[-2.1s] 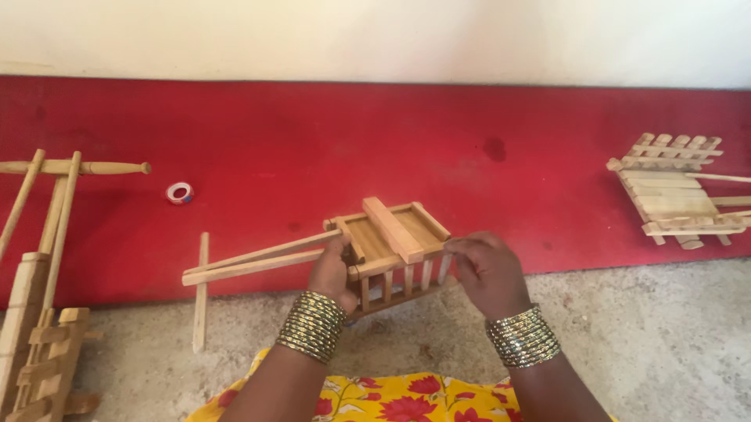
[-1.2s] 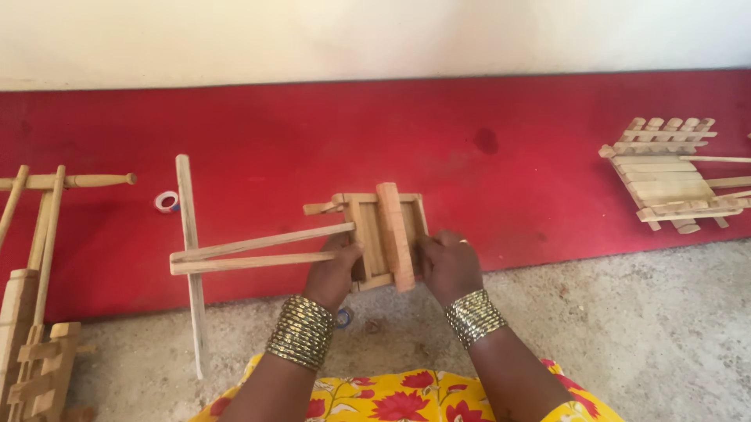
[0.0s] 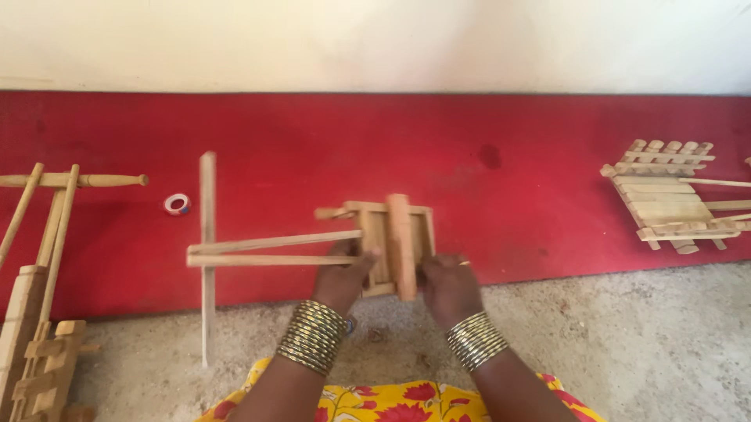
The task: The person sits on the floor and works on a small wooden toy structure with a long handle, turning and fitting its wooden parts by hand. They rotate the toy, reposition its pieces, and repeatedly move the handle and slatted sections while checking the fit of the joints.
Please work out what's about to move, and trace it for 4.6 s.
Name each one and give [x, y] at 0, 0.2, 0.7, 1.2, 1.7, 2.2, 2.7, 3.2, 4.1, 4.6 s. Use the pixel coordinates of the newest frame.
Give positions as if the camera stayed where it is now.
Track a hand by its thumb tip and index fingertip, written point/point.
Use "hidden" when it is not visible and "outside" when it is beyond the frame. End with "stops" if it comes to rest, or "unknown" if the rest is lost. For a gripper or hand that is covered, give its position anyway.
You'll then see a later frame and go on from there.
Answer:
small wooden toy cart with slatted sides and T-shaped handle: [385, 246] [382, 247] [385, 262] [374, 249] [372, 252] [368, 254] [377, 254] [369, 255] [348, 249] [367, 264]
left hand: [373, 253]/[364, 244] [366, 249]/[364, 248] [384, 287]/[381, 254] [338, 234]/[337, 234] [344, 242]/[344, 241] [339, 243]/[342, 247] [357, 250]/[352, 247] [350, 246]/[345, 234] [331, 250]/[322, 230] [344, 252]/[350, 243]
right hand: [426, 274]/[423, 271] [432, 263]/[426, 258] [442, 255]/[438, 248] [425, 269]/[413, 261] [433, 256]/[430, 247] [430, 260]/[423, 248] [433, 265]/[428, 251] [448, 261]/[439, 247] [427, 272]/[420, 265] [409, 308]/[396, 302]

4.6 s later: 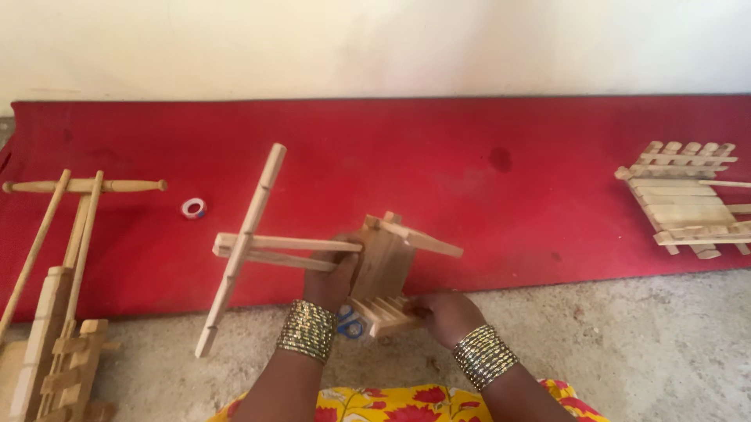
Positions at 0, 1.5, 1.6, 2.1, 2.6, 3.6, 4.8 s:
small wooden toy cart with slatted sides and T-shaped handle: [378, 267] [392, 273] [386, 269] [382, 270] [366, 235] [356, 250] [365, 253]
left hand: [355, 255]/[360, 246] [372, 262]/[376, 260] [363, 254]/[367, 261] [388, 277]/[365, 269] [365, 236]/[353, 229] [351, 256]/[342, 246] [358, 259]/[348, 253]
right hand: [420, 312]/[406, 305] [391, 317]/[390, 312] [387, 310]/[386, 302] [411, 310]/[402, 306] [414, 269]/[405, 257] [381, 301]/[368, 291] [410, 300]/[396, 295]

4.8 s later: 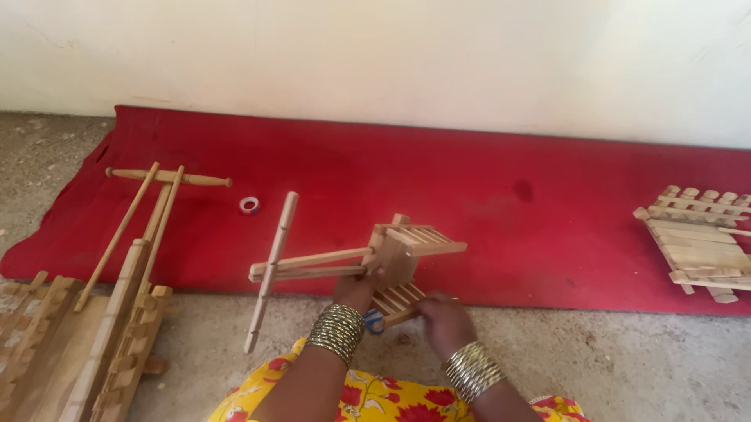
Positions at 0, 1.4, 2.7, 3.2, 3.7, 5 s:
small wooden toy cart with slatted sides and T-shaped handle: [390, 264] [407, 266] [408, 268] [405, 258] [410, 262] [402, 271]
left hand: [383, 268]/[374, 263] [393, 281]/[380, 270] [402, 279]/[389, 266] [399, 272]/[385, 257] [402, 277]/[391, 263] [388, 287]/[380, 270]
right hand: [428, 314]/[415, 307] [466, 277]/[458, 263] [448, 283]/[443, 267] [459, 274]/[456, 273] [450, 276]/[448, 270] [468, 278]/[459, 274]

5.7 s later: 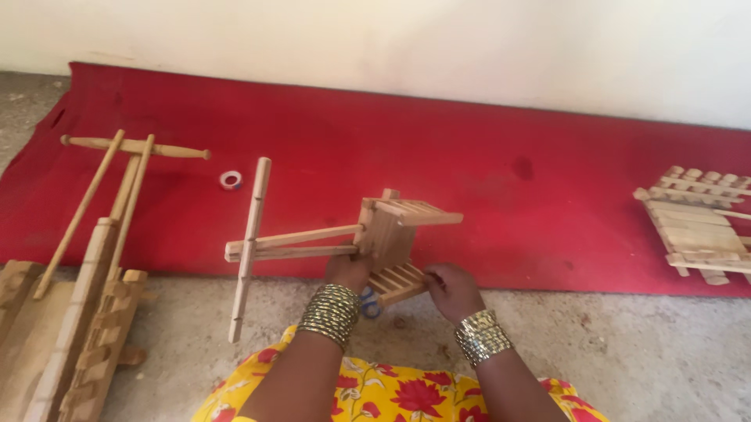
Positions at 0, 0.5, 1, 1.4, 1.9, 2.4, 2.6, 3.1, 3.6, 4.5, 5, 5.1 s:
small wooden toy cart with slatted sides and T-shaped handle: [385, 240] [371, 227] [378, 228] [378, 228] [373, 231] [373, 233] [375, 234] [395, 249] [415, 249] [407, 246] stops
left hand: [373, 256]/[362, 247] [373, 240]/[363, 239] [378, 246]/[373, 242] [380, 248]/[375, 248] [375, 248]/[369, 245] [371, 251]/[365, 252] [375, 250]/[365, 248] [390, 248]/[369, 239] [405, 253]/[396, 257] [402, 248]/[399, 245] [407, 240]/[402, 232] [405, 249]/[402, 253]
right hand: [427, 278]/[427, 271] [398, 329]/[403, 323] [447, 286]/[443, 277] [436, 268]/[432, 258] [424, 272]/[420, 263] [419, 276]/[416, 268] [442, 269]/[440, 261] [416, 291]/[410, 288] [425, 259]/[425, 258] [418, 261]/[417, 252] [428, 252]/[428, 241] [429, 246]/[430, 244]

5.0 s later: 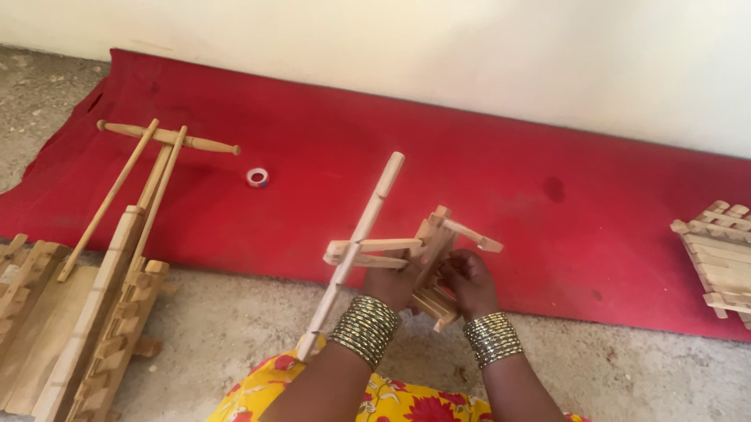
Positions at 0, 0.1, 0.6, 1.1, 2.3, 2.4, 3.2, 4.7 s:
small wooden toy cart with slatted sides and T-shaped handle: [427, 256] [430, 255] [424, 254] [428, 254] [428, 258] [437, 259] [422, 255] [410, 254]
left hand: [429, 253]/[423, 244] [425, 262]/[420, 264] [418, 260]/[415, 252] [424, 260]/[421, 259] [427, 265]/[419, 276] [433, 266]/[429, 258] [414, 262]/[409, 263] [367, 220]/[387, 241]
right hand: [446, 265]/[447, 255] [448, 260]/[449, 257] [445, 261]/[438, 256] [444, 260]/[444, 255] [447, 253]/[447, 245] [456, 253]/[456, 247] [439, 265]/[436, 263] [420, 318]/[415, 316]

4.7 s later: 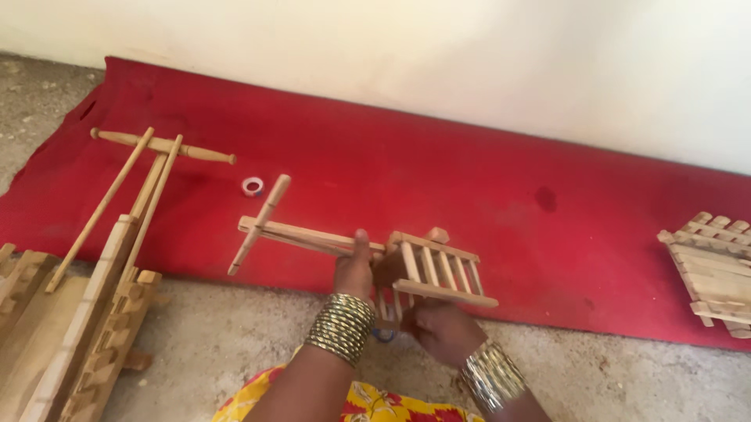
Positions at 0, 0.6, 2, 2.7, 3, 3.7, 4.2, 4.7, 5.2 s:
small wooden toy cart with slatted sides and T-shaped handle: [405, 264] [418, 296] [418, 278] [396, 274] [393, 274] [414, 292] [385, 272] [391, 277] [392, 276]
left hand: [362, 230]/[381, 250] [397, 252]/[401, 243] [418, 261]/[429, 249] [374, 237]/[379, 220] [373, 236]/[378, 225] [419, 265]/[432, 254] [355, 241]/[358, 226] [368, 244]/[373, 229] [369, 242]/[374, 231]
right hand: [414, 328]/[409, 326] [465, 303]/[460, 296] [413, 331]/[417, 332] [438, 291]/[433, 290] [424, 295]/[421, 290] [464, 269]/[454, 260] [420, 301]/[417, 288] [432, 273]/[429, 269] [433, 279]/[427, 273]

